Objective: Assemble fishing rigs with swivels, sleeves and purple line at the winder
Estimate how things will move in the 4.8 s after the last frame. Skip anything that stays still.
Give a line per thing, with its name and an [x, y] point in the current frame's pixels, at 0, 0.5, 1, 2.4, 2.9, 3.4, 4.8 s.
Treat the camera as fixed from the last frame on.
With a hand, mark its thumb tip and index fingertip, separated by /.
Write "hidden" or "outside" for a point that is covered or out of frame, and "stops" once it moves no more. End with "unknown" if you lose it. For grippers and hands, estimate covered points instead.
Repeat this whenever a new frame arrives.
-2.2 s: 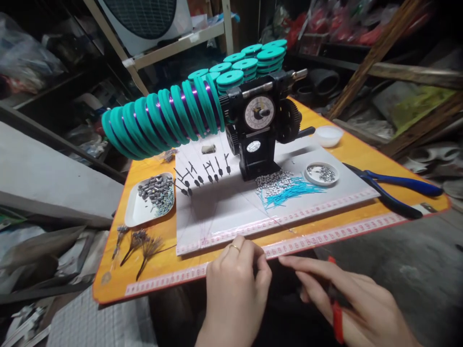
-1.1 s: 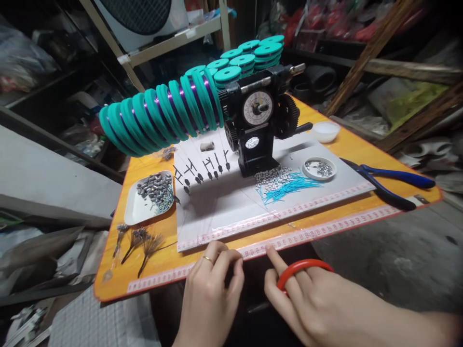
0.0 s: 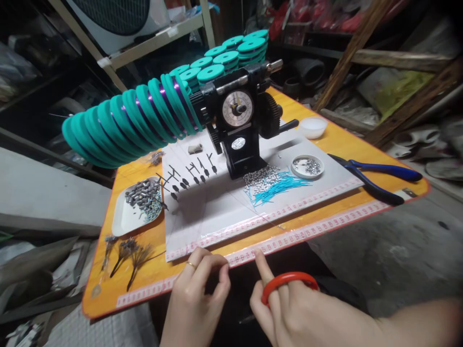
red-handled scissors: [284, 284] [286, 282] [270, 332] hidden [362, 145] [345, 145] [347, 142]
left hand: [220, 268]/[228, 272] [221, 265]/[228, 270] [212, 295]/[219, 301] unknown
right hand: [276, 303]/[257, 281] [287, 300]/[259, 280] [248, 328]/[242, 322] unknown

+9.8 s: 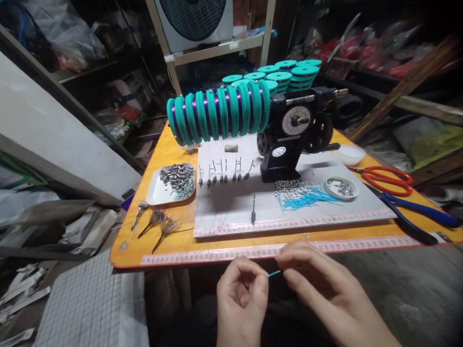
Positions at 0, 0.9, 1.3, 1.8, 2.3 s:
thin blue sleeve: [274, 274] [281, 281] [284, 285] [267, 269] hidden
left hand: [263, 271]/[266, 283] [273, 279]/[271, 287] [280, 286]/[280, 289] [262, 273]/[262, 275] [243, 259]/[240, 263]
right hand: [284, 269]/[278, 263] [278, 274]/[283, 280] [284, 278]/[286, 282] [285, 256]/[278, 258] [337, 229]/[309, 227]

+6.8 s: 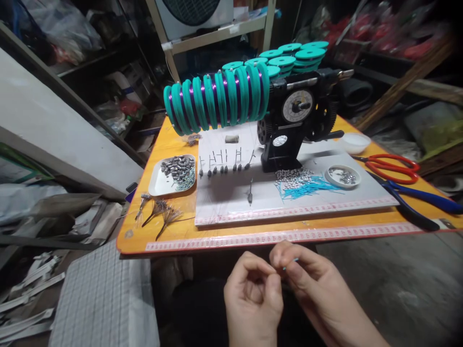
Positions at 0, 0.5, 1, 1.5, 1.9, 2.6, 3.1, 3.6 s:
thin blue sleeve: [292, 261] [286, 261] [283, 262] [284, 263] [285, 263] [276, 264] [270, 273] [270, 275]
left hand: [277, 268]/[276, 279] [274, 268]/[277, 277] [271, 269]/[272, 275] [272, 270]/[272, 278] [268, 272]/[270, 278] [261, 270]/[260, 258] [261, 272]/[267, 280] [262, 272]/[268, 284]
right hand: [281, 264]/[283, 276] [278, 262]/[279, 273] [273, 263]/[274, 273] [272, 266]/[275, 277] [271, 263]/[275, 275] [273, 259]/[277, 269] [270, 269]/[277, 278] [270, 270]/[272, 278]

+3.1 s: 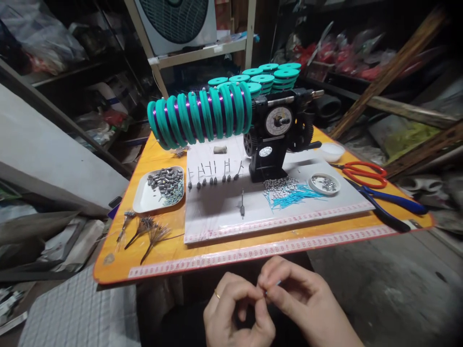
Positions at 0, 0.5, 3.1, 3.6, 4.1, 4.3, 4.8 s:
small metal swivel: hidden hidden hidden hidden [285, 176] [290, 222] [268, 272]
right hand: [264, 289]/[271, 298] [263, 290]/[266, 299] [285, 182]/[288, 182] [266, 190]/[267, 192] [289, 179]/[287, 184] [296, 220]/[296, 225] [274, 270]/[274, 276]

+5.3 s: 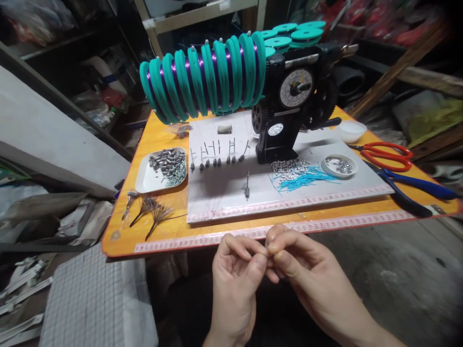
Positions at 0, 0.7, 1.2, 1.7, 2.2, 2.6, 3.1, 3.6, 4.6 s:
thin blue sleeve: hidden hidden [255, 262] [251, 263] [249, 261] [263, 258] [263, 262] [263, 257] [261, 247]
small metal swivel: [268, 254] [268, 257] [273, 262] [268, 264] [265, 263] [270, 259] [268, 261] [268, 260] hidden
left hand: [266, 253]/[248, 262] [263, 257]/[249, 265] [265, 259]/[248, 262] [263, 256]/[245, 261] [259, 256]/[241, 262] [261, 257]/[247, 256] [261, 250]/[245, 251] [266, 251]/[242, 256] [258, 246]/[260, 250]
right hand: [273, 253]/[272, 256] [271, 254]/[273, 261] [276, 258]/[279, 265] [274, 262]/[276, 269] [267, 261]/[269, 269] [270, 252]/[272, 260] [272, 255]/[273, 263] [273, 257]/[272, 264] [293, 176]/[283, 174]

